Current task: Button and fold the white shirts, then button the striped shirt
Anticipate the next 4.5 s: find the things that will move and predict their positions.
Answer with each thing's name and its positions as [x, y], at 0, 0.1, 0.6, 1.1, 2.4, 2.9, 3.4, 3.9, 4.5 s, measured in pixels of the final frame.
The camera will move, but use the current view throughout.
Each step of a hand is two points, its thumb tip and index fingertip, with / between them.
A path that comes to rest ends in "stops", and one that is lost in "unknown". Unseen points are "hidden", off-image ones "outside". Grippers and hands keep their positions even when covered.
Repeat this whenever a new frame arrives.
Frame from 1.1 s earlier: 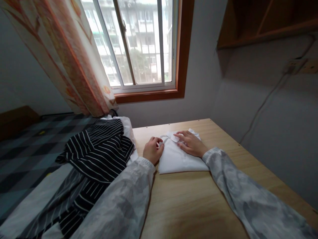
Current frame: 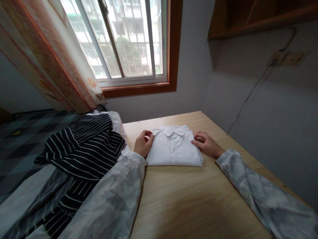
folded white collared shirt: [174, 146] [174, 146] [174, 145] [174, 145] [176, 146] [176, 145] [183, 140] [183, 140] [174, 135]
left hand: [154, 135]/[152, 134] [154, 135]/[152, 134] [154, 135]/[152, 134] [153, 139]/[151, 137] [163, 160]/[156, 144] [162, 159]/[162, 148] [158, 157]/[162, 151] [159, 158]/[159, 149] [156, 150]/[154, 146]
right hand: [191, 140]/[194, 142] [192, 140]/[194, 142] [190, 139]/[192, 142] [193, 137]/[194, 137] [191, 149]/[191, 135] [191, 141]/[192, 134] [202, 135]/[201, 134] [193, 157]/[198, 142] [194, 149]/[194, 142]

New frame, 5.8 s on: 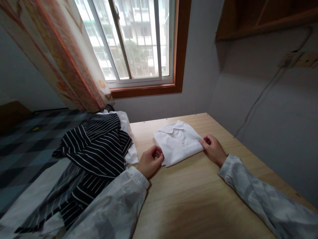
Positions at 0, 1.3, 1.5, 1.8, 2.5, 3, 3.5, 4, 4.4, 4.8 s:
folded white collared shirt: [179, 142] [177, 141] [184, 133] [192, 127] [202, 121] [204, 120] [202, 123] stops
black shirt with white stripes: [91, 158] [91, 158] [91, 158] [91, 158] [91, 158] [91, 158] [91, 158] [91, 158] [101, 159] [110, 160]
left hand: [163, 155]/[162, 154] [167, 160]/[164, 145] [165, 159]/[162, 145] [165, 159]/[162, 146] [165, 159]/[162, 146] [166, 159]/[163, 146] [167, 161]/[163, 147] [156, 152]/[154, 142] unknown
right hand: [199, 139]/[203, 143] [189, 156]/[187, 140] [194, 147]/[193, 134] [206, 137]/[202, 129] [188, 136]/[186, 127] [191, 136]/[189, 126] [187, 139]/[184, 129] [181, 149]/[176, 139] stops

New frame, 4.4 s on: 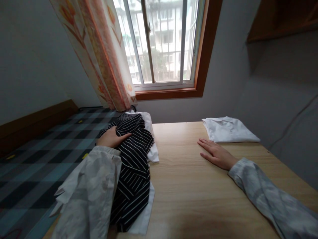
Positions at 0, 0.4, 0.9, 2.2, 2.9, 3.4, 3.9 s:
black shirt with white stripes: [129, 150] [136, 152] [162, 158] [174, 163] [176, 160] [179, 161] [179, 152]
right hand: [201, 154]/[196, 142] [201, 153]/[196, 142] [195, 153]/[194, 138] [203, 145]/[203, 146] [214, 145]/[210, 137] [219, 122]/[214, 123] [212, 107]/[213, 109]

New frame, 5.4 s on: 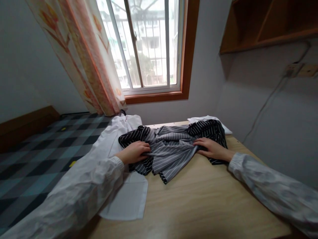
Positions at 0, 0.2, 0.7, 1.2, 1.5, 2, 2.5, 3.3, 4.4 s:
black shirt with white stripes: [171, 147] [176, 147] [182, 161] [181, 161] [179, 161] [181, 163] [183, 161] [179, 162] [179, 166]
left hand: [149, 157]/[150, 155] [155, 151]/[155, 151] [155, 131]/[147, 130] [166, 147]/[166, 145] [163, 136]/[161, 136] [160, 134]/[161, 134] [159, 138]/[157, 136] [168, 138]/[170, 136] [166, 139]/[165, 139]
right hand: [198, 152]/[193, 146] [206, 133]/[204, 135] [203, 132]/[207, 132] [193, 124]/[194, 126] [194, 127]/[189, 123] [196, 124]/[190, 122] [196, 128]/[194, 124] [180, 134]/[177, 136] [174, 142]/[172, 142]

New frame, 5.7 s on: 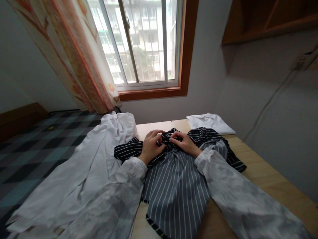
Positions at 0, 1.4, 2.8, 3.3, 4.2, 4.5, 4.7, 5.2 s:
left hand: [162, 144]/[161, 144] [167, 141]/[165, 142] stops
right hand: [170, 140]/[171, 140] [169, 139]/[170, 139] [167, 140]/[167, 139] [168, 140]/[165, 139] [167, 141]/[166, 140] stops

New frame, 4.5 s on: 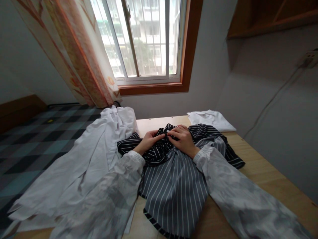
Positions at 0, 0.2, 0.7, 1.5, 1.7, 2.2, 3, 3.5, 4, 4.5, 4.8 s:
left hand: [166, 136]/[167, 135] [165, 136]/[166, 135] [167, 139]/[165, 136] [166, 135]/[166, 133] [166, 134]/[164, 132] [168, 135]/[167, 134] [161, 127]/[157, 125] [171, 139]/[169, 138] [169, 135]/[168, 137] [169, 134]/[169, 136] [166, 131]/[167, 135]
right hand: [168, 136]/[166, 136] [168, 137]/[166, 138] [167, 137]/[165, 138] [167, 138]/[167, 133] [169, 134]/[170, 134] [169, 136]/[168, 135] [174, 127]/[178, 121] [173, 126]/[176, 121] [177, 131]/[181, 131] [174, 136]/[176, 138] [171, 131]/[171, 131]

